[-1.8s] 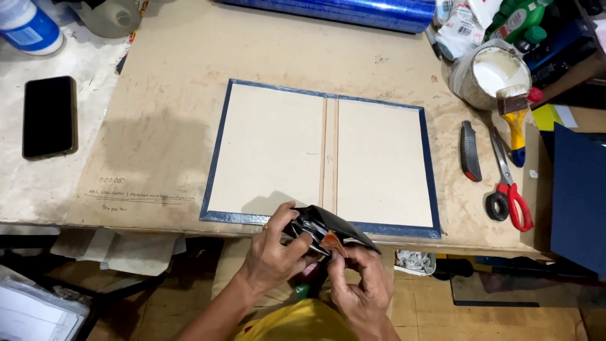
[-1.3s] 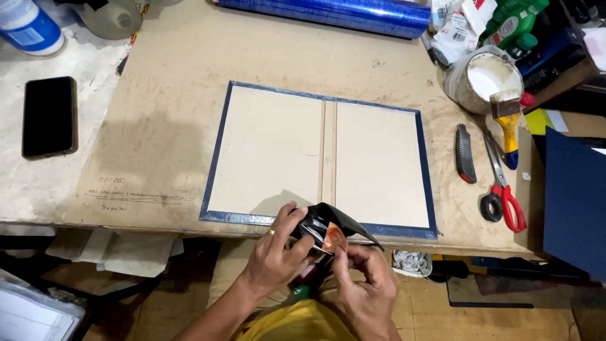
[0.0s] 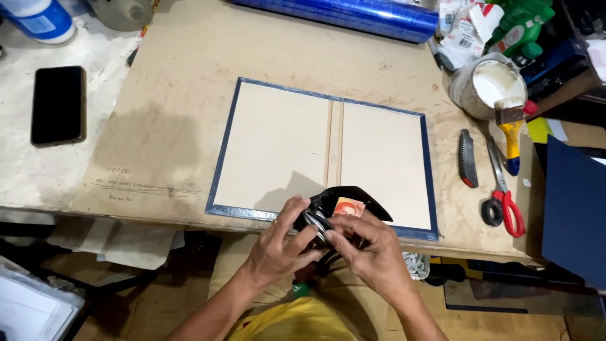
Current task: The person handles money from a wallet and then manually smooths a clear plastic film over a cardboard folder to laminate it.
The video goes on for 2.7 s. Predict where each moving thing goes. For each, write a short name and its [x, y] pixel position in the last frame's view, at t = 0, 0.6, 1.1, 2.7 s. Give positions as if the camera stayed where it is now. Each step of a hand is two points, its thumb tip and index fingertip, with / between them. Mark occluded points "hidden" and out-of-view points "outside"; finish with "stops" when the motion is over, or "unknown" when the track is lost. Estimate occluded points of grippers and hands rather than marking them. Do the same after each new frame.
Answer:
black leather wallet: [331, 214] [332, 213] [331, 215] [337, 231]
right hand: [327, 237]/[325, 221] [325, 240]/[325, 231] [325, 239]/[325, 227] [334, 261]/[320, 242]

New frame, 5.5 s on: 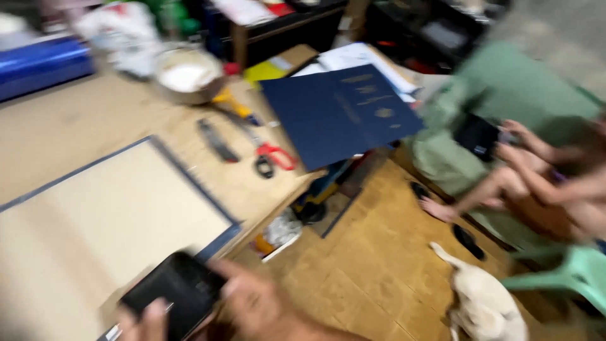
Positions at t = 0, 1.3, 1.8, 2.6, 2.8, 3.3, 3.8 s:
black leather wallet: [173, 294] [216, 285] [197, 298] [67, 298] [52, 304] stops
folded purple banknotes: hidden hidden hidden [238, 254] [219, 262] [213, 298] [193, 288]
left hand: [200, 315]/[156, 304] [194, 305]/[174, 284] [182, 308]/[146, 279] [61, 284]/outside [188, 309]/[101, 275] [193, 297]/[194, 288] [178, 286]/[206, 264]
right hand: [230, 291]/[210, 264] [251, 257]/[243, 247] [208, 313]/[196, 304] [239, 261]/[235, 232] [226, 265]/[226, 259] [225, 301]/[217, 256] [230, 276]/[222, 268]

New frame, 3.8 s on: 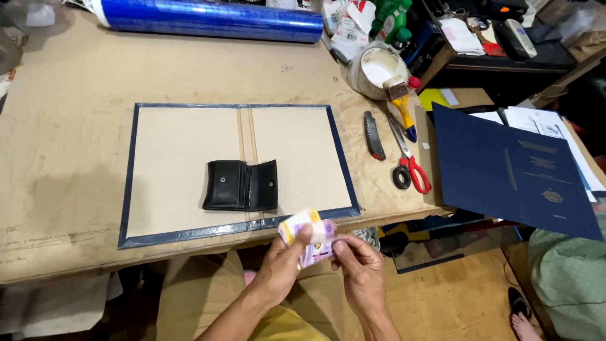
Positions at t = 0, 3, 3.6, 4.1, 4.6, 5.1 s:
folded purple banknotes: [310, 237] hidden hidden [311, 291] [331, 237] [265, 218]
right hand: [337, 247]/[334, 237] outside outside/[507, 339] [333, 281]/[330, 276] [335, 246]/[328, 230] [270, 227]/[262, 216]

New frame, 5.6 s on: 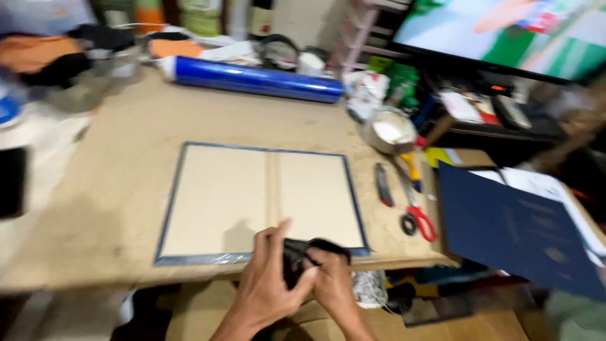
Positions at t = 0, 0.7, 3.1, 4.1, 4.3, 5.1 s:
black leather wallet: [308, 258] [326, 261] hidden hidden hidden hidden
left hand: [311, 271]/[289, 220] [309, 272]/[305, 240] [239, 232]/[230, 216] [240, 244]/[226, 213] [273, 266]/[269, 216] [273, 246]/[270, 212]
right hand: [303, 260]/[308, 272] [365, 265]/[363, 247] [496, 132]/[504, 127] [365, 235]/[372, 226] [314, 256]/[320, 223] [287, 249]/[279, 224]

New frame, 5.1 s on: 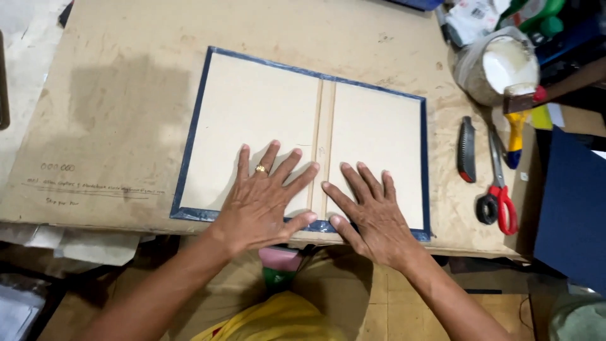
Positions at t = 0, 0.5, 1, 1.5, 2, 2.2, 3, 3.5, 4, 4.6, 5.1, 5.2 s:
left hand: [317, 223]/[316, 171] [346, 234]/[353, 171] [358, 233]/[354, 169] [390, 230]/[391, 180] [373, 238]/[359, 182] [366, 217]/[360, 181] [309, 240]/[304, 170] [306, 233]/[304, 169] [269, 236]/[268, 163] [231, 208]/[240, 164] [240, 214]/[240, 160] [238, 206]/[240, 158]
right hand: [331, 222]/[325, 187] [325, 243]/[325, 193] [400, 197]/[394, 169] [418, 238]/[411, 201] [404, 231]/[405, 195] [370, 241]/[378, 190] [332, 232]/[342, 177] [322, 227]/[322, 183] [321, 220]/[325, 180] [253, 218]/[255, 175] [255, 203]/[255, 172] [258, 221]/[257, 175]

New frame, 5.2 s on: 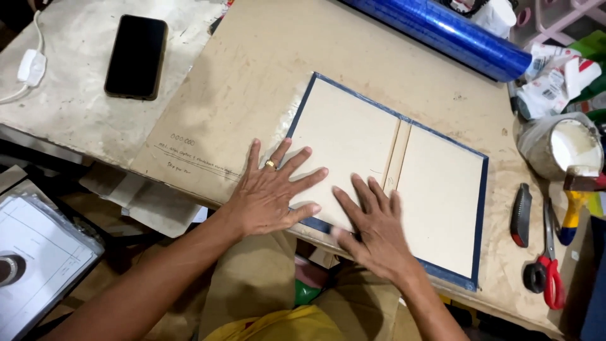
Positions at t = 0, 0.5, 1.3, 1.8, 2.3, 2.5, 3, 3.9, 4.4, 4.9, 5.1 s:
blue-edged cardboard folder: [387, 178] [387, 178] [387, 178] [387, 178] [387, 178] [387, 178] [387, 178] [387, 178] [377, 181] [384, 187] [356, 165]
left hand: [319, 211]/[326, 170] [299, 227]/[315, 174] [280, 203]/[300, 175] [268, 198]/[291, 175] [268, 195]/[289, 172] [265, 210]/[286, 173] [270, 202]/[285, 173] [403, 246]/[399, 211] [366, 84]/[356, 78] [282, 117]/[258, 130] [265, 223]/[260, 233]
right hand: [333, 229]/[335, 188] [352, 227]/[342, 198] [342, 241]/[341, 199] [342, 243]/[340, 199] [341, 240]/[340, 200] [324, 232]/[332, 190] [279, 201]/[288, 169] [431, 244]/[434, 213] [490, 282]/[488, 266] [391, 145]/[377, 98] [478, 241]/[450, 212]

